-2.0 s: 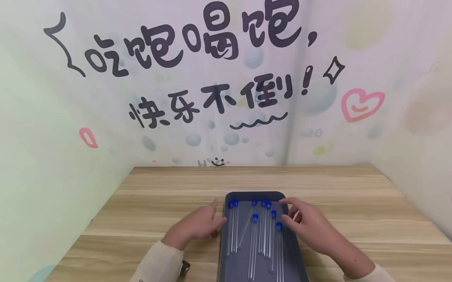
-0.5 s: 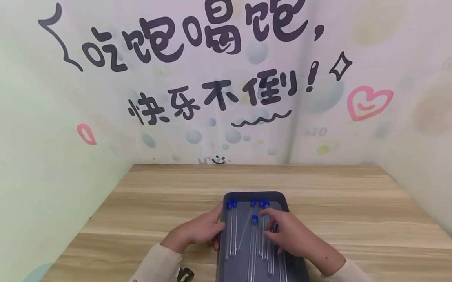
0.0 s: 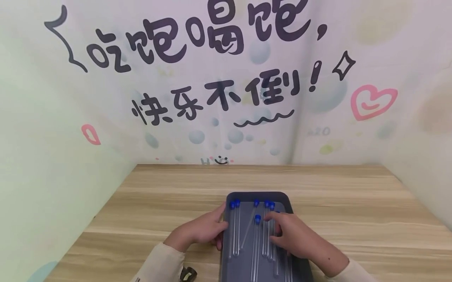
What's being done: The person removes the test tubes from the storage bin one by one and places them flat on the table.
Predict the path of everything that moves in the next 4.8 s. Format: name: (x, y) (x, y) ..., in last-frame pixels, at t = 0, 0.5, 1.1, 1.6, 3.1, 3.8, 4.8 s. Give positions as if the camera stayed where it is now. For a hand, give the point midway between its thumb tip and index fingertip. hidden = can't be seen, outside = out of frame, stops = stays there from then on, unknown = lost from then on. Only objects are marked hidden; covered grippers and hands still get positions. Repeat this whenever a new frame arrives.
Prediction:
clear test tube with blue cap: (275, 244) (275, 244) (275, 244) (274, 246) (261, 245) (256, 248) (269, 228)
clear test tube with blue cap: (265, 229) (265, 229) (263, 229) (261, 229) (247, 230) (247, 230) (263, 230)
clear test tube with blue cap: (270, 231) (270, 231) (268, 231) (267, 231) (251, 231) (251, 231) (268, 233)
right hand: (265, 228) (265, 229) (265, 231) (264, 230) (257, 215) (254, 220) (262, 205)

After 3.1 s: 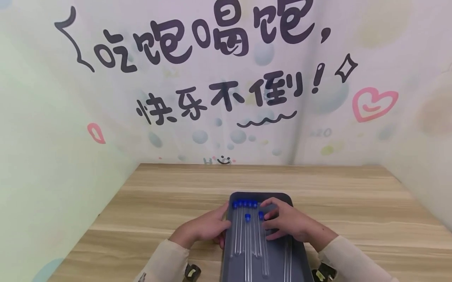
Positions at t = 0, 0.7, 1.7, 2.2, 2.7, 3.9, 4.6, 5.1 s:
clear test tube with blue cap: (264, 244) (260, 246) (274, 226) (281, 214) (288, 209) (300, 208) (301, 219) (302, 220)
clear test tube with blue cap: (251, 229) (251, 229) (267, 229) stops
clear test tube with blue cap: (256, 230) (256, 230) (272, 232) stops
right hand: (260, 214) (257, 219) (265, 204) (273, 197) (277, 192) (292, 192) (290, 203) (290, 206)

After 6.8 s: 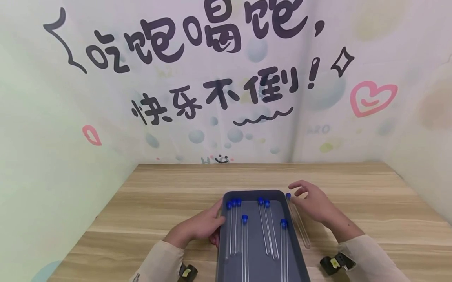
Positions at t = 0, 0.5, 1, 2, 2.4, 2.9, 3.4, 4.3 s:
right hand: (289, 193) (278, 192) (270, 196) (258, 205) (256, 200) (243, 198) (244, 207) (250, 207)

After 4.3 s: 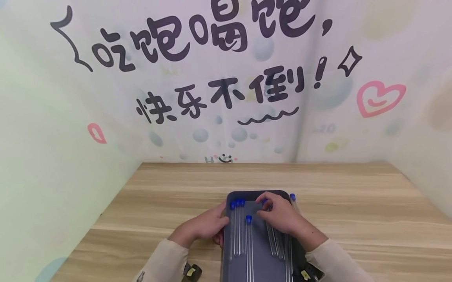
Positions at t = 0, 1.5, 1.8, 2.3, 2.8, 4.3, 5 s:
clear test tube with blue cap: (250, 251) (250, 249) (250, 249) (250, 249) (253, 244) (260, 227) (265, 219)
right hand: (255, 207) (246, 216) (245, 217) (244, 217) (246, 211) (252, 199) (258, 192)

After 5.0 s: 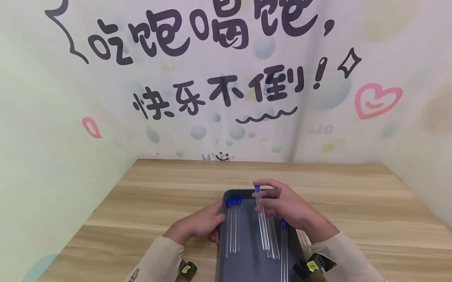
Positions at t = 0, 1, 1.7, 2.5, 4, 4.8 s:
clear test tube with blue cap: (262, 219) (295, 220) (305, 220) (314, 221) (316, 229) (322, 237)
right hand: (255, 191) (287, 189) (292, 190) (297, 193) (297, 205) (297, 201)

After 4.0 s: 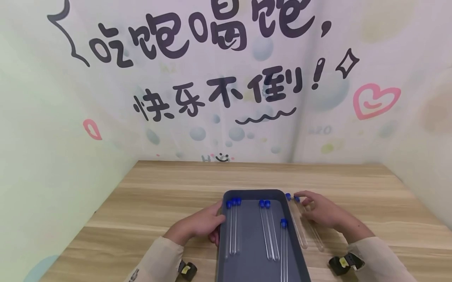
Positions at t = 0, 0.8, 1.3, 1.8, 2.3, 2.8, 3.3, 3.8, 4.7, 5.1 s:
right hand: (296, 205) (297, 201) (293, 194) (288, 192) (284, 193) (280, 196) (276, 198) (264, 197) (238, 197) (237, 202)

